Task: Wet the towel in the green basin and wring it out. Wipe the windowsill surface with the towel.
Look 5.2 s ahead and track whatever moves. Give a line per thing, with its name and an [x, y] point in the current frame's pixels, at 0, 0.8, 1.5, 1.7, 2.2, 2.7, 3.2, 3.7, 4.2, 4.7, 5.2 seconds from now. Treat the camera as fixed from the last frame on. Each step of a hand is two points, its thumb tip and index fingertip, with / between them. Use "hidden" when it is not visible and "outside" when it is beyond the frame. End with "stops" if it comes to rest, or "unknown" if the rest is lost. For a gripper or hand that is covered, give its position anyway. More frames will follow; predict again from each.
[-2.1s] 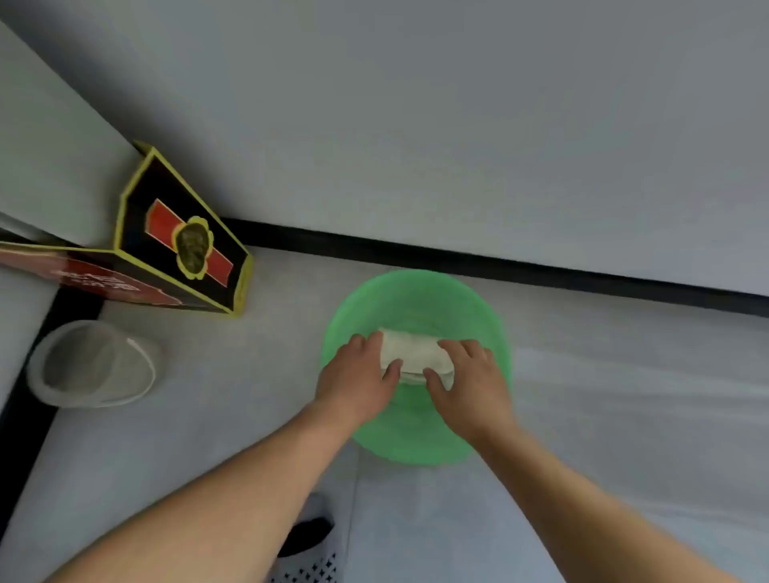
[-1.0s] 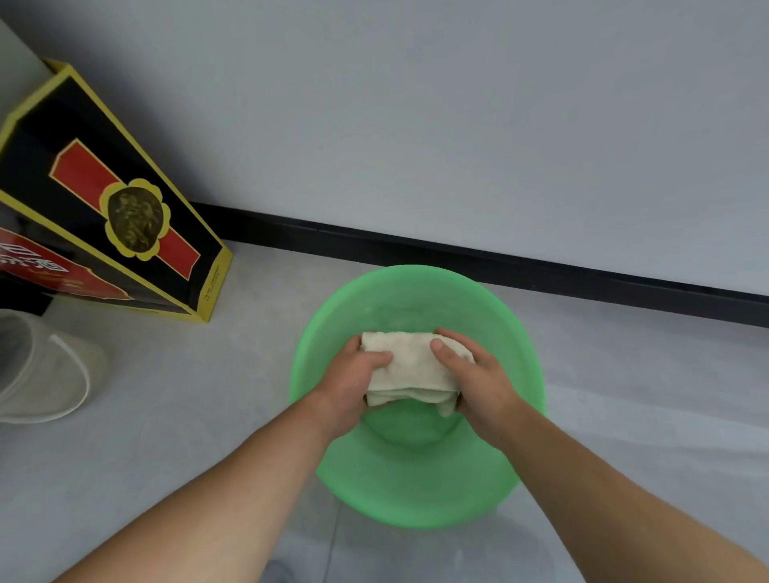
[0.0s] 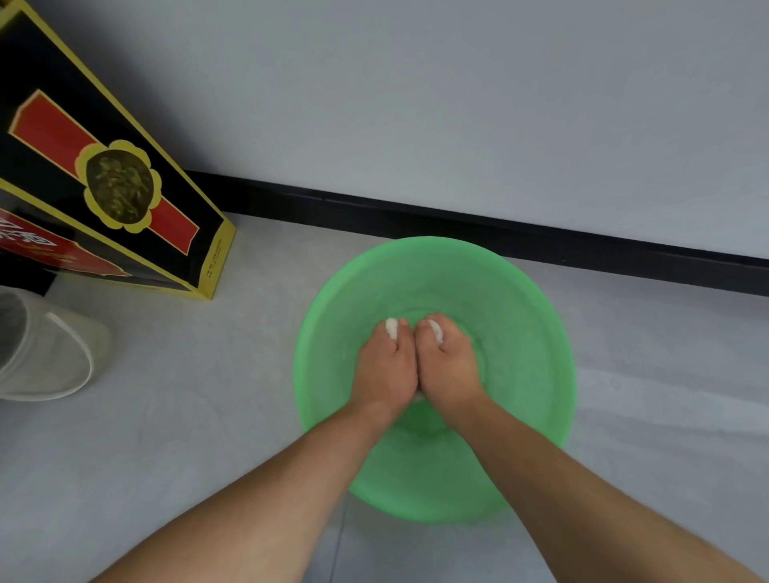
white towel: [416, 337] [422, 329] [411, 331] [412, 312] [413, 319] [408, 343] [430, 321] hidden hidden hidden hidden
left hand: [404, 317]/[413, 344] [410, 298]/[420, 326] [400, 297]/[402, 323] [410, 292]/[409, 291] [393, 290]/[408, 325] [391, 316]/[385, 324] [370, 270]/[353, 264] unknown
right hand: [423, 326]/[422, 345] [426, 304]/[421, 333] [414, 306]/[411, 323] [421, 282]/[418, 274] [417, 305]/[421, 327] [426, 324]/[427, 313] [504, 275]/[510, 244] unknown

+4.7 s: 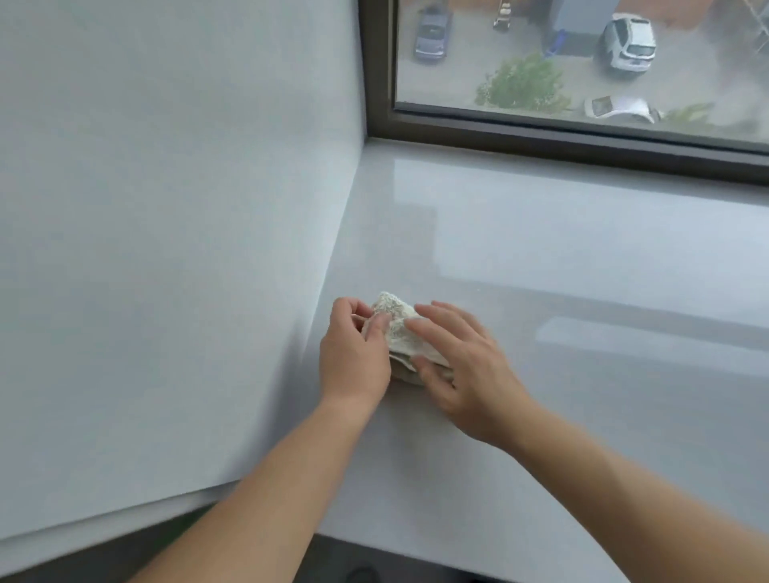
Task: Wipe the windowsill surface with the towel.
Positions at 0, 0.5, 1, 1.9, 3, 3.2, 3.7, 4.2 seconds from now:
white towel: [404, 337] [402, 241] [380, 194] [393, 209] [415, 312] [405, 249] [365, 348] [402, 421]
left hand: [382, 310]/[372, 316] [372, 261]/[355, 251] [393, 299]/[361, 267] [376, 368]/[348, 344] [378, 388]/[340, 354] [374, 391]/[339, 370] [406, 480]/[346, 472] [451, 519]/[381, 549]
right hand: [416, 354]/[408, 321] [410, 272]/[383, 251] [395, 213]/[373, 194] [391, 227]/[378, 193] [430, 339]/[392, 314] [402, 266]/[380, 239] [376, 374]/[338, 354] [419, 444]/[375, 436]

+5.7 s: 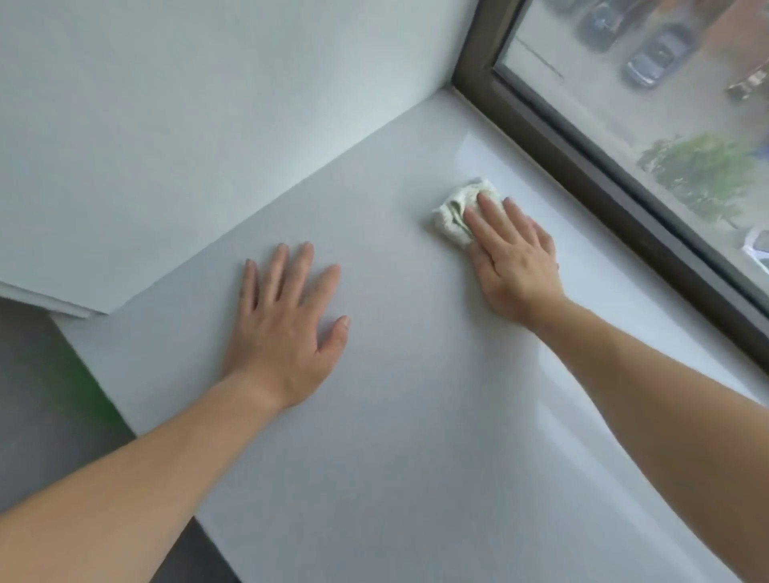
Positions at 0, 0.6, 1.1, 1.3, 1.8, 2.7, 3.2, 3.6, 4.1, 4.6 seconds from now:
white towel: [483, 225] [516, 221] [445, 243] [531, 263] [494, 274] [434, 329] [367, 374] [334, 452] [412, 519] [397, 420]
left hand: [339, 319]/[327, 269] [334, 320]/[322, 269] [343, 291]/[352, 246] [342, 294]/[353, 244] [327, 280]/[337, 243] [224, 344]/[248, 288] [206, 343]/[250, 293] [211, 357]/[256, 316] [314, 380]/[344, 332] [316, 385]/[343, 330]
right hand: [475, 240]/[470, 206] [492, 229]/[507, 199] [415, 258]/[431, 222] [512, 266]/[537, 242] [465, 273]/[498, 248] [404, 339]/[434, 301] [328, 386]/[366, 346] [293, 462]/[335, 420] [370, 514]/[422, 484] [360, 435]/[389, 388]

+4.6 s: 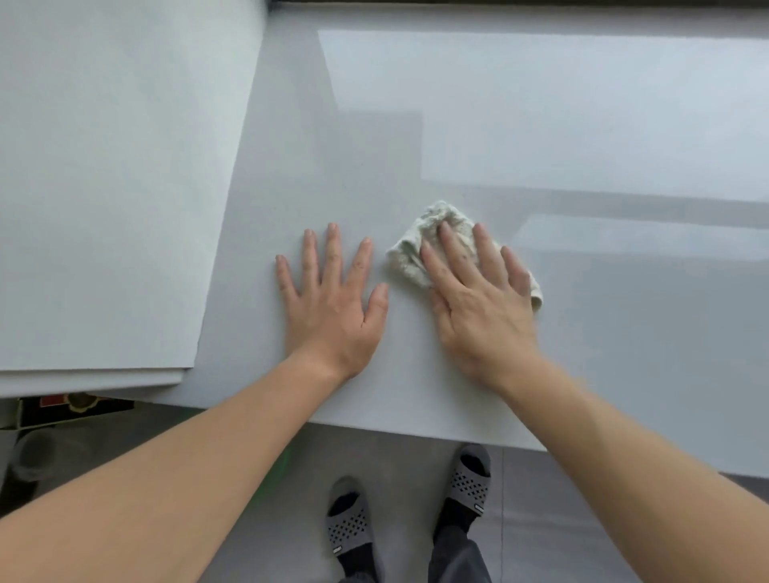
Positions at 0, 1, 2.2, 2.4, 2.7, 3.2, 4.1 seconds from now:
white towel: [454, 255] [473, 110] [511, 46] [544, 30] [520, 90] [554, 109] [534, 196]
left hand: [379, 284]/[363, 236] [384, 177]/[357, 136] [392, 180]/[358, 140] [392, 181]/[359, 140] [392, 183]/[359, 141] [393, 176]/[362, 144] [432, 268]/[409, 225]
right hand: [439, 288]/[430, 242] [462, 134]/[453, 96] [491, 65]/[501, 28] [528, 48]/[531, 20] [510, 117]/[500, 85] [545, 134]/[538, 99] [533, 232]/[523, 194]

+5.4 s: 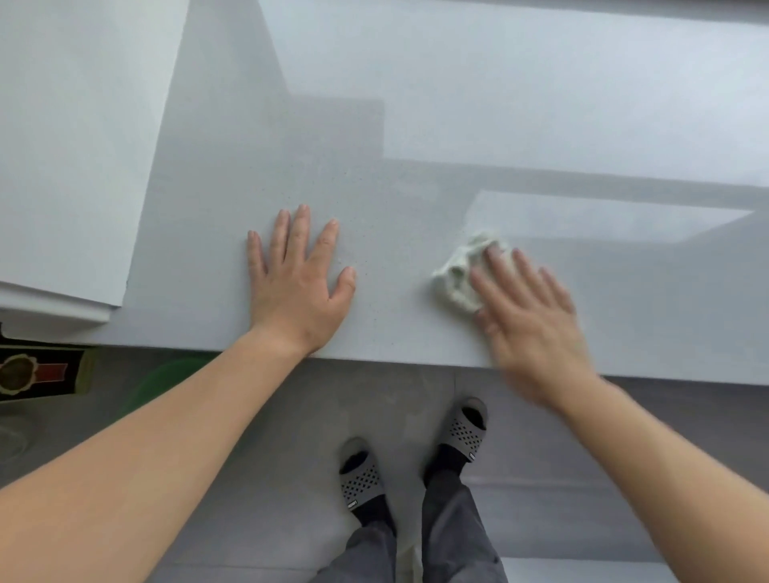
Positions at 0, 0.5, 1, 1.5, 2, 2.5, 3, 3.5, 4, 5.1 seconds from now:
white towel: [490, 281] [573, 210] [568, 124] [547, 88] [526, 41] outside [540, 40] [587, 59] [622, 60] [591, 235]
left hand: [345, 268]/[327, 220] [417, 228]/[403, 184] [423, 230]/[405, 184] [422, 178]/[400, 153] [454, 81]/[430, 52] [456, 87]/[431, 56] [460, 93]/[432, 60] [464, 99]/[430, 65] [531, 191]/[502, 148] [517, 262]/[499, 219]
right hand: [483, 312]/[475, 263] [557, 228]/[563, 188] [554, 132]/[559, 103] [527, 100]/[532, 65] [510, 52]/[510, 24] [468, 10]/outside [530, 60]/[523, 32] [586, 76]/[574, 47] [617, 78]/[603, 50] [581, 266]/[566, 221]

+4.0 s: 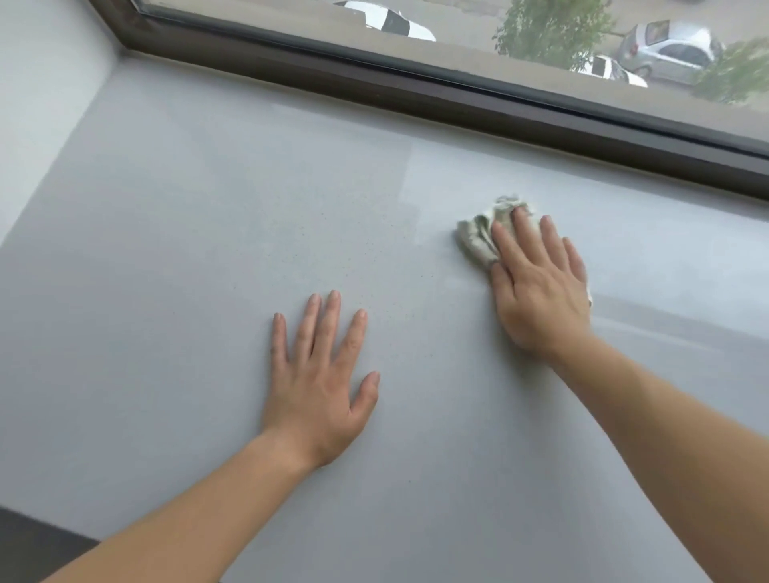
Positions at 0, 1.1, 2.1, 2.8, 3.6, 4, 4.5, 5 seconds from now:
white towel: [511, 243] [402, 456] [526, 521] [524, 408] [536, 253] [494, 173] [616, 220] [586, 291]
left hand: [369, 374]/[356, 314] [313, 467]/[320, 402] [370, 443]/[373, 377] [440, 376]/[426, 318] [480, 301]/[452, 251] [479, 313]/[453, 258] [481, 312]/[453, 258] [483, 309]/[452, 251]
right hand: [499, 264]/[497, 224] [381, 493]/[385, 429] [500, 539]/[515, 473] [503, 438]/[503, 383] [521, 278]/[517, 234] [481, 193]/[473, 160] [594, 231]/[606, 196] [569, 322]/[565, 277]

